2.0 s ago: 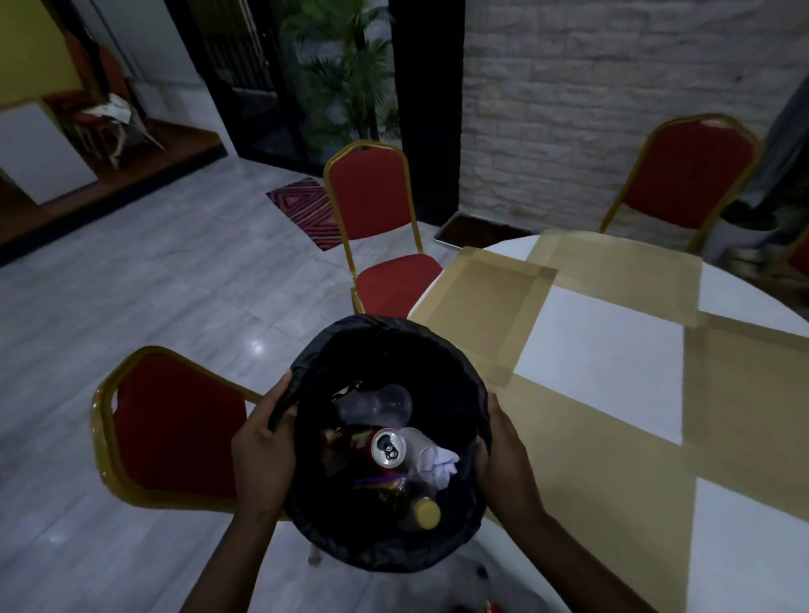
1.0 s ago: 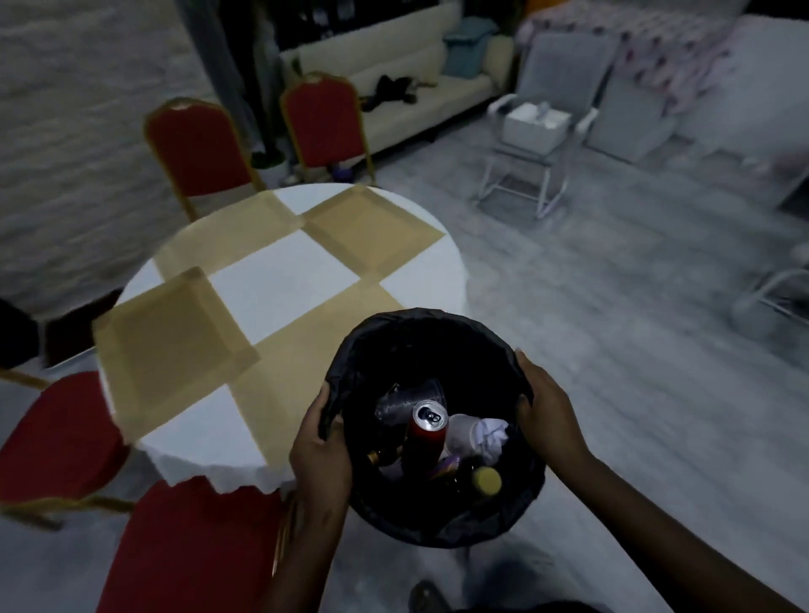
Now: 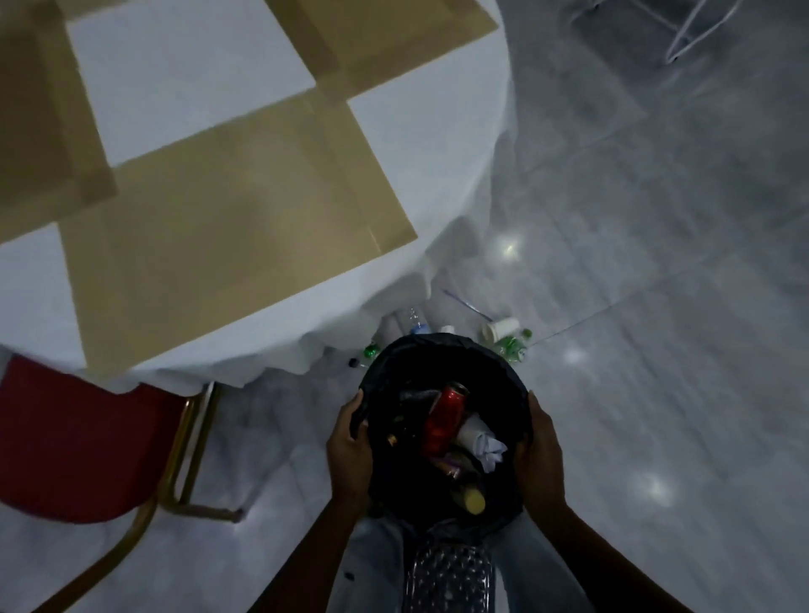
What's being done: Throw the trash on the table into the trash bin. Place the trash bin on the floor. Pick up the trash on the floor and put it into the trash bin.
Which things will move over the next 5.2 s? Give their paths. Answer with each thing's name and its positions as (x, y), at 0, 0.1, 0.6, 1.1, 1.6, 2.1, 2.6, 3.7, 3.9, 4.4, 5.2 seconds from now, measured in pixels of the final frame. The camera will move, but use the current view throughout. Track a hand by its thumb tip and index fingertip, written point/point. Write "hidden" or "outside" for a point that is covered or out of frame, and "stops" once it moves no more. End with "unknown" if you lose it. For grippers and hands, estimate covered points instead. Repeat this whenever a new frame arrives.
black lined trash bin: (442, 434) (431, 427) (336, 421) (302, 408) (305, 408) (310, 411) (301, 404) stops
clear water bottle with blue label: (416, 321) (416, 321) (416, 321) (416, 321) (416, 321) (416, 321) (416, 321) (416, 321) (413, 323) (412, 321) (308, 357)
white paper cup: (446, 331) (446, 331) (446, 331) (446, 331) (446, 331) (446, 331) (446, 331) (446, 331) (445, 345) (447, 353) (367, 362)
left hand: (368, 418)/(360, 395) (363, 413)/(357, 394) (276, 423)/(268, 405) (249, 419)/(240, 405) (255, 429)/(248, 418) (273, 441)/(256, 424) (317, 406)/(299, 376) (428, 345)/(424, 325) (432, 337)/(428, 322) (421, 345)/(423, 333) (306, 401)/(304, 380)
right hand: (520, 437)/(532, 396) (498, 427)/(506, 392) (384, 404)/(384, 381) (345, 389)/(343, 365) (341, 387)/(337, 371) (344, 398)/(340, 375) (381, 387)/(363, 363) (447, 361)/(447, 326) (444, 359)/(445, 326) (443, 368)/(444, 333) (376, 387)/(347, 351)

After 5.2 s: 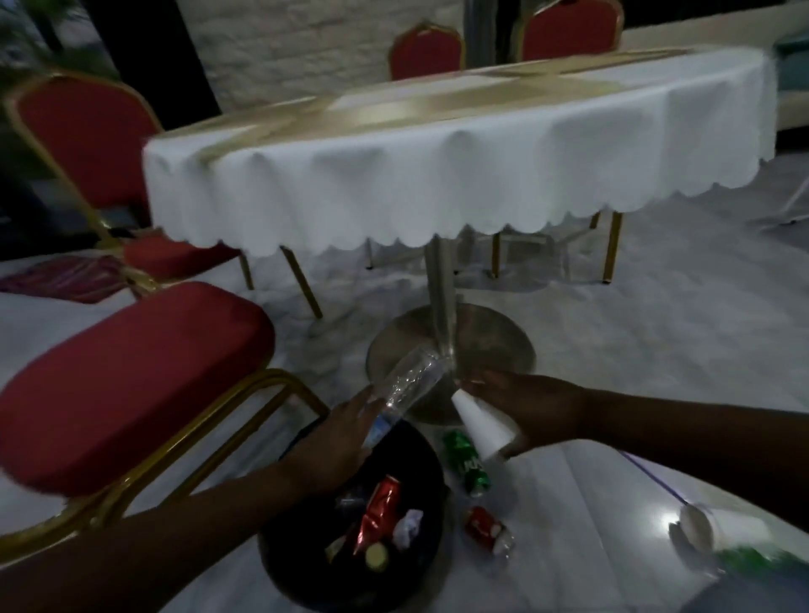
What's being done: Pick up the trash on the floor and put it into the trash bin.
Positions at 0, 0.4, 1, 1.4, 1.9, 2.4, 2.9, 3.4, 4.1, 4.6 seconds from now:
clear water bottle with blue label: (397, 398) (353, 445) (347, 491) (346, 481) (346, 481) (346, 481) (346, 481) (346, 481) (346, 481) hidden
white paper cup: (484, 423) (393, 480) (390, 493) stops
white paper cup: (723, 530) (723, 530) (723, 530) (723, 530) (723, 530) (723, 530) (716, 536) (583, 463) (304, 479) (306, 528)
clear bottle with green label: (756, 561) (756, 561) (756, 561) (756, 561) (756, 561) (756, 561) (749, 587) (660, 502) (383, 496) (361, 498)
left hand: (370, 449)/(385, 394) (331, 490)/(331, 437) (328, 494)/(329, 457) (409, 404)/(410, 383) (597, 466)/(599, 441) (696, 541)/(731, 513) (735, 555)/(723, 531) (567, 451)/(593, 437) (282, 466)/(298, 448) (292, 499)/(303, 496)
right hand: (493, 454)/(463, 372) (384, 515)/(373, 427) (401, 513)/(368, 443) (523, 438)/(495, 370) (739, 545)/(731, 463) outside/(758, 592) outside/(734, 610) (676, 526)/(650, 503) (394, 474)/(373, 479) (405, 487)/(364, 479)

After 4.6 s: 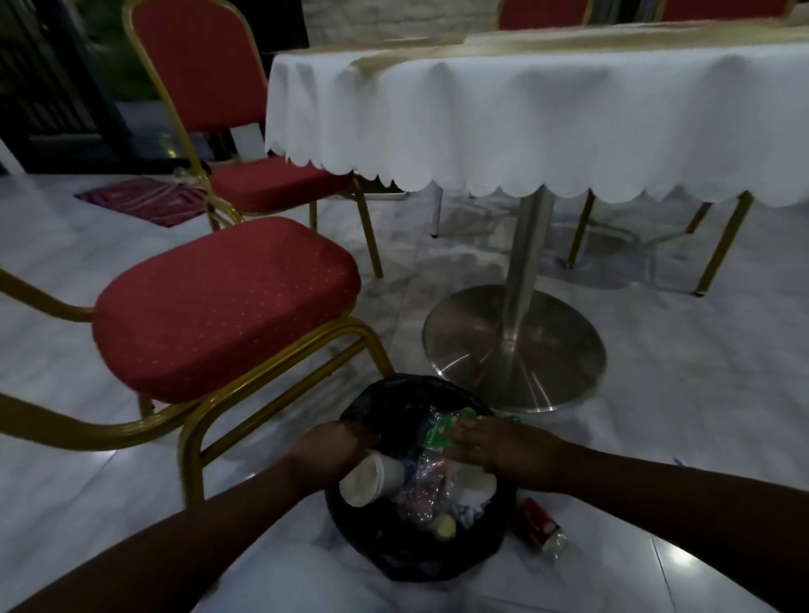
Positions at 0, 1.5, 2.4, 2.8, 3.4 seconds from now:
clear bottle with green label: (434, 464) (433, 446) stops
purple straw: (680, 464) (680, 464) (646, 471) (541, 413) (445, 433)
left hand: (369, 449)/(376, 448) (663, 547)/(642, 533) (660, 539)/(646, 510) (593, 460)/(585, 432) (444, 441)/(439, 411)
right hand: (482, 464)/(443, 446) (783, 611)/(773, 562) (721, 549)/(707, 521) (633, 458)/(611, 447) (498, 432)/(491, 429)

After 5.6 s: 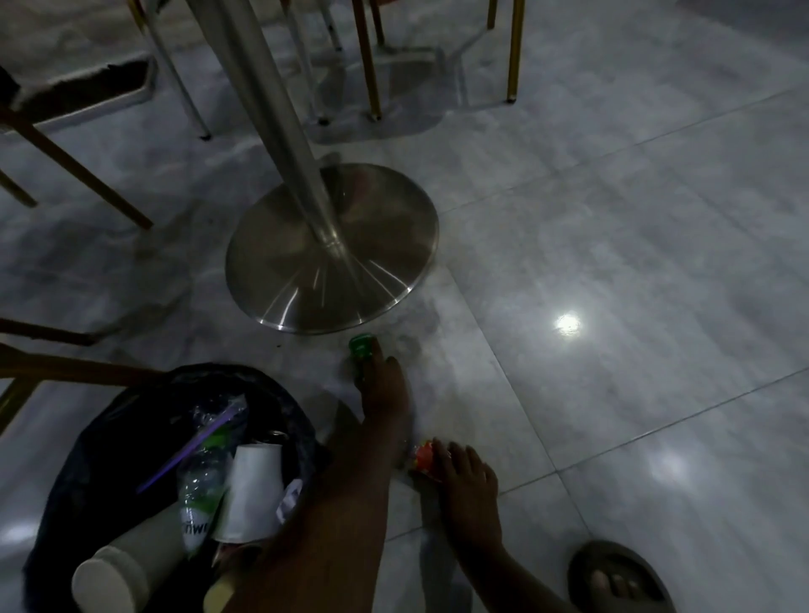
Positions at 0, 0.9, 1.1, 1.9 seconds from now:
green Sprite can: (367, 358) (374, 313) (279, 350) (87, 484)
small cola bottle with red label: (423, 459) (438, 414) (415, 403) (200, 491)
left hand: (391, 374)/(385, 368) (358, 369)/(376, 303) (257, 415)/(287, 328) (106, 560)/(89, 478)
right hand: (428, 492)/(435, 453) (456, 473)/(467, 418) (427, 464)/(446, 402) (221, 545)/(206, 473)

